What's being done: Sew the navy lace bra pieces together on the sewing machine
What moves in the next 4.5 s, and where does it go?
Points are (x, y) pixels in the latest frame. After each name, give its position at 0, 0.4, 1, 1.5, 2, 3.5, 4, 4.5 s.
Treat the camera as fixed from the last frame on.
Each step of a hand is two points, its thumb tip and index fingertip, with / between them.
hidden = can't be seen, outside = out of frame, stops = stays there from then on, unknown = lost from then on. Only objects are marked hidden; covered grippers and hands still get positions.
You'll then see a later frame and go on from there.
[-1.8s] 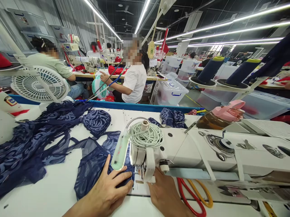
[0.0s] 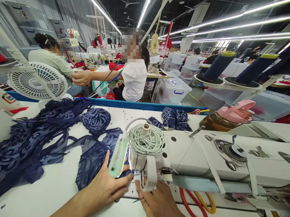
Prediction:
navy lace bra: (100, 159) (100, 158) (100, 157) (99, 156) (99, 154) (90, 158) (76, 197) outside
maroon-handled awl: (144, 198) (143, 195) (138, 194) (142, 192) hidden hidden (193, 179) (193, 179)
left hand: (126, 185)/(133, 179) (124, 183)/(134, 177) (121, 181)/(133, 177) (124, 177)/(132, 174) (122, 179)/(128, 182) (109, 179)/(113, 178) outside outside
right hand: (144, 190)/(136, 181) (144, 186)/(138, 181) (141, 188)/(133, 175) (145, 183)/(139, 178) (146, 185)/(139, 183) (181, 173)/(179, 181) (140, 214)/(137, 205) outside

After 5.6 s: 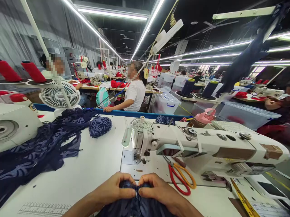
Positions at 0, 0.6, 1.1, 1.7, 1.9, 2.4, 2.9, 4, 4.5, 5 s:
navy lace bra: (137, 202) (134, 205) (134, 209) (130, 206) (131, 207) (128, 201) (128, 198) (129, 194) (127, 191) (121, 195)
left hand: (136, 194)/(134, 189) (134, 192)/(132, 188) (133, 197)/(132, 191) (127, 192)/(128, 188) (127, 196)/(135, 184) (130, 213)/(134, 196) (132, 216)/(135, 192) outside/(134, 194) (125, 164)/(128, 171) (121, 186)/(119, 190)
right hand: (141, 193)/(139, 185) (140, 197)/(138, 189) (140, 198)/(138, 187) (139, 195)/(138, 191) (141, 192)/(134, 188) (136, 178)/(139, 182) (135, 176)/(139, 180) (144, 187)/(138, 183) (137, 203)/(135, 198) (177, 159)/(174, 164)

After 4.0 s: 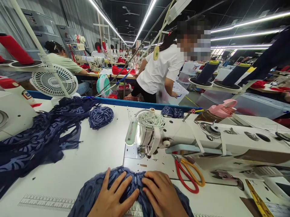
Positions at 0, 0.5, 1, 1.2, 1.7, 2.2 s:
navy lace bra: (132, 192) (131, 192) (124, 195) (123, 191) (127, 192) (123, 195)
left hand: outside/(138, 191) (128, 163)/(131, 170) (124, 185)/(121, 189) (124, 183)/(122, 186) (130, 190)/(128, 188) (118, 176)/(117, 179)
right hand: (149, 185)/(142, 181) (142, 205)/(139, 199) (185, 155)/(181, 159) (187, 158)/(181, 158) (134, 188)/(130, 178) (163, 166)/(153, 156)

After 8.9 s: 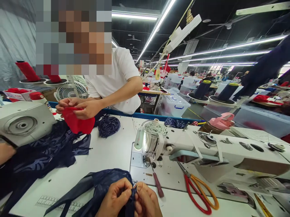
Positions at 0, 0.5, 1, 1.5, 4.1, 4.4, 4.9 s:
navy lace bra: (106, 190) (97, 200) (98, 208) (105, 206) (108, 213) outside (129, 216)
maroon-handled awl: (157, 182) (157, 182) (157, 182) (157, 182) hidden (158, 174) (183, 178)
left hand: (133, 188)/(128, 198) (109, 186)/(107, 197) (113, 186)/(114, 188) (115, 199)/(121, 185) (121, 205)/(112, 207) (99, 196)/(104, 201) (139, 211)/(143, 194)
right hand: (138, 183)/(135, 195) (116, 188)/(117, 194) (118, 189)/(122, 192) (126, 191)/(128, 195) (134, 188)/(127, 178) (163, 179)/(154, 170) unknown

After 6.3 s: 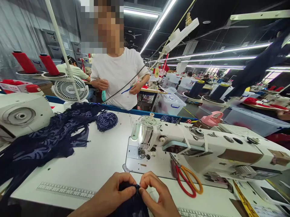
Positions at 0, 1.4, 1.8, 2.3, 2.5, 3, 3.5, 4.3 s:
navy lace bra: (130, 204) (106, 197) (106, 160) (110, 154) (110, 153) (110, 155) stops
left hand: (135, 189)/(136, 189) (115, 178)/(112, 185) (135, 159)/(138, 163) (138, 166)/(139, 161) (137, 167)/(137, 162) (136, 164)/(137, 163) (138, 169)/(139, 161) (138, 167)/(139, 160)
right hand: (143, 186)/(145, 193) (109, 188)/(115, 192) (137, 168)/(138, 172) (141, 165)/(137, 164) (143, 165)/(137, 163) (143, 163)/(140, 160) (145, 167)/(138, 162) (146, 168)/(140, 164)

